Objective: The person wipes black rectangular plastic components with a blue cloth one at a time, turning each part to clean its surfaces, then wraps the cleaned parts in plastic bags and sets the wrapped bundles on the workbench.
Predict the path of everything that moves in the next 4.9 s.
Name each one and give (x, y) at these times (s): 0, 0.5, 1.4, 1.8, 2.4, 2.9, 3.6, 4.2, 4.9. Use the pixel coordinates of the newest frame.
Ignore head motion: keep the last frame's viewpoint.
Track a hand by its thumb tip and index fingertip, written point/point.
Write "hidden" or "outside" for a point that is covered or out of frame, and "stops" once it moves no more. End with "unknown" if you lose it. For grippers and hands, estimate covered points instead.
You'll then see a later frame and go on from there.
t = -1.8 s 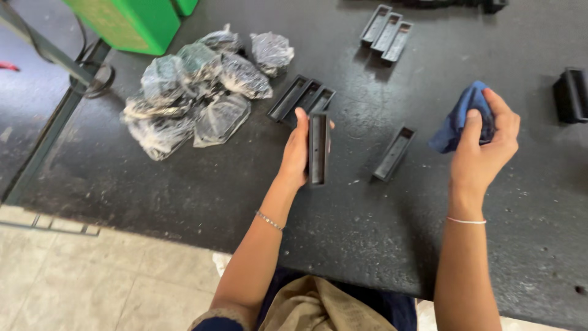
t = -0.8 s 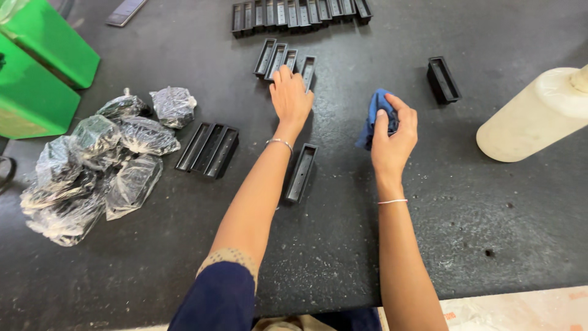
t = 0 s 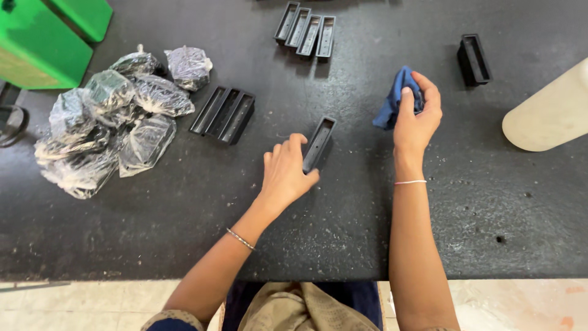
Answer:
blue cloth: (398, 98) (363, 113) (253, 163) (274, 145) (271, 150) (286, 148) (325, 123) (319, 130) (302, 137)
black rectangular plastic component: (318, 145) (282, 147) (257, 135) (276, 153) (274, 153) (246, 137) (279, 152) (279, 141) (282, 164)
left hand: (316, 173)/(301, 141) (275, 120)/(287, 122) (253, 110)/(263, 117) (277, 119)/(285, 123) (274, 117)/(281, 123) (234, 107)/(248, 111) (280, 119)/(291, 120) (301, 132)/(298, 125) (290, 128)/(294, 123)
right hand: (408, 91)/(413, 76) (368, 104)/(369, 90) (274, 179)/(249, 169) (296, 161)/(271, 148) (296, 164)/(268, 153) (296, 151)/(284, 139) (330, 119)/(333, 98) (314, 130)/(320, 114) (304, 143)/(303, 128)

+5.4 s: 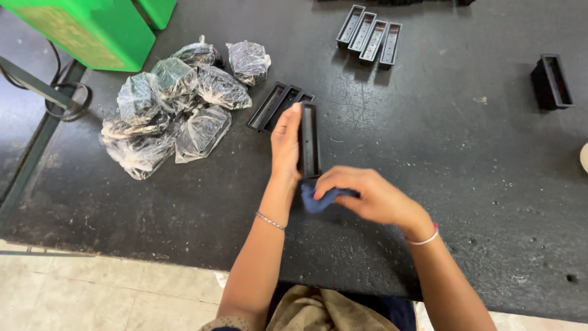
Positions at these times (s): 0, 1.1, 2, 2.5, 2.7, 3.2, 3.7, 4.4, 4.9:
blue cloth: (322, 197) (350, 167) (321, 166) (332, 183) (334, 183) (340, 176) (371, 152) (390, 135) (372, 135)
black rectangular plastic component: (310, 141) (325, 155) (303, 139) (297, 139) (303, 137) (315, 138) (348, 143) (339, 137) (351, 144)
left hand: (295, 107)/(306, 110) (327, 121)/(330, 121) (288, 108)/(292, 104) (284, 110)/(280, 104) (300, 115)/(294, 107) (314, 120)/(308, 114) (353, 140)/(349, 133) (352, 131)/(343, 115) (347, 129)/(347, 110)
right hand: (336, 204)/(321, 194) (348, 168)/(338, 153) (333, 179)/(316, 160) (326, 177)/(317, 161) (330, 175)/(320, 161) (336, 167)/(329, 154) (376, 143)/(364, 129) (394, 128)/(399, 111) (371, 137)/(379, 117)

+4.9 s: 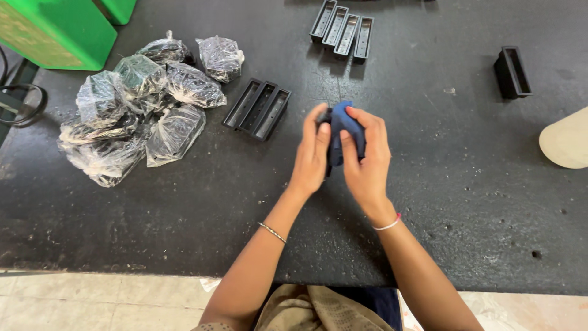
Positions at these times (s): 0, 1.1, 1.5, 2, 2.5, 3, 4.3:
blue cloth: (346, 130) (329, 149) (334, 143) (336, 143) (335, 143) (355, 131) (366, 123)
black rectangular plastic component: (327, 140) (273, 121) (280, 129) (295, 134) (291, 133) (307, 133) (285, 119)
left hand: (323, 125)/(322, 105) (247, 102)/(266, 99) (263, 103)/(292, 92) (274, 106)/(301, 113) (273, 112)/(298, 109) (291, 107)/(295, 89) (294, 139)/(267, 102)
right hand: (346, 132)/(353, 112) (330, 148)/(326, 131) (334, 143)/(331, 126) (335, 141)/(334, 124) (335, 141)/(334, 123) (354, 128)/(356, 110) (368, 118)/(371, 101)

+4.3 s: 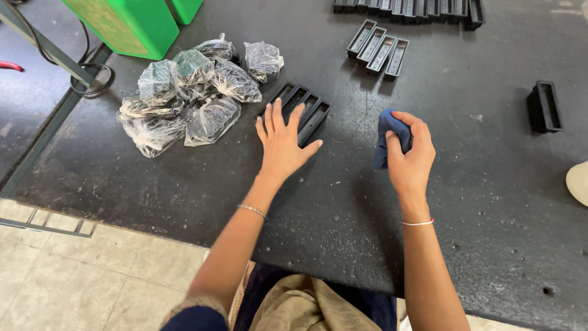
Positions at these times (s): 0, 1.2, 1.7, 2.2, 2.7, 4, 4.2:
blue cloth: (390, 136) (382, 142) (378, 144) (377, 148) (382, 155) (381, 190) (378, 160)
black rectangular plastic component: (313, 124) (315, 123) (317, 121) (330, 83) (330, 41) outside outside
black rectangular plastic component: (276, 101) (278, 99) (279, 100) (289, 73) (292, 39) outside outside
black rectangular plastic component: (290, 105) (293, 106) (293, 105) (304, 75) (306, 38) outside outside
black rectangular plastic component: (303, 113) (302, 111) (302, 110) (315, 76) (316, 36) outside outside
left hand: (319, 144)/(300, 106) (311, 152)/(315, 120) (319, 147)/(317, 117) (337, 107)/(330, 80) (340, 61)/(329, 39) (302, 6)/outside (284, 36)/(259, 19)
right hand: (392, 132)/(397, 116) (382, 139)/(387, 123) (379, 142)/(382, 126) (378, 145)/(382, 129) (381, 153)/(384, 135) (382, 194)/(386, 179) (376, 159)/(381, 143)

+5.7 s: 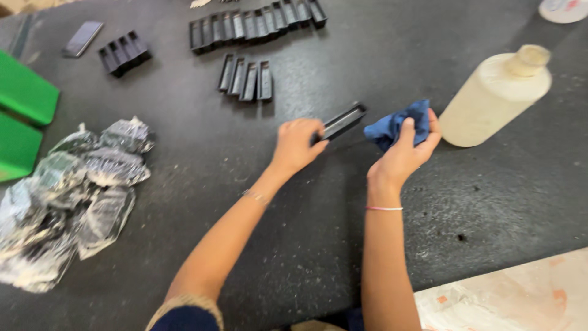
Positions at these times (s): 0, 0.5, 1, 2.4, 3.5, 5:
blue cloth: (400, 126) (346, 130) (286, 139) (286, 172) (289, 155) (331, 137)
black rectangular plastic component: (340, 123) (264, 167) (265, 171) (274, 163) (274, 164) (250, 163)
left hand: (324, 145)/(319, 135) (256, 189)/(243, 172) (254, 166)/(245, 157) (284, 155)/(279, 141) (285, 155)/(280, 141) (249, 168)/(245, 137)
right hand: (409, 120)/(426, 110) (352, 127)/(361, 112) (291, 152)/(291, 133) (287, 173)/(283, 160) (291, 159)/(290, 149) (331, 128)/(338, 118)

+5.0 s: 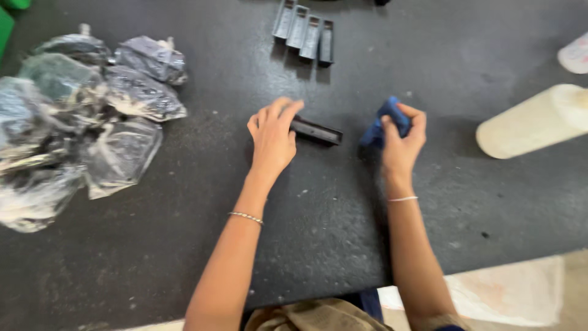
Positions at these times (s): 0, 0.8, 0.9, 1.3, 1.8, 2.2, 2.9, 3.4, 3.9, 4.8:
blue cloth: (386, 123) (352, 135) (357, 131) (320, 145) (331, 121) (331, 106) (330, 101) (341, 167) (367, 127) (348, 129)
left hand: (290, 134)/(299, 101) (303, 119)/(289, 106) (304, 120)/(296, 110) (309, 121)/(305, 107) (313, 121)/(309, 106) (315, 122)/(311, 106) (315, 121)/(311, 105) (315, 120)/(313, 106) (326, 140)/(316, 120) (327, 140)/(322, 119)
right hand: (389, 114)/(400, 106) (346, 132)/(351, 118) (348, 128)/(356, 114) (317, 147)/(323, 136) (328, 127)/(335, 117) (327, 110)/(335, 100) (328, 104)/(335, 94) (336, 165)/(343, 156) (363, 122)/(373, 112) (340, 122)/(349, 113)

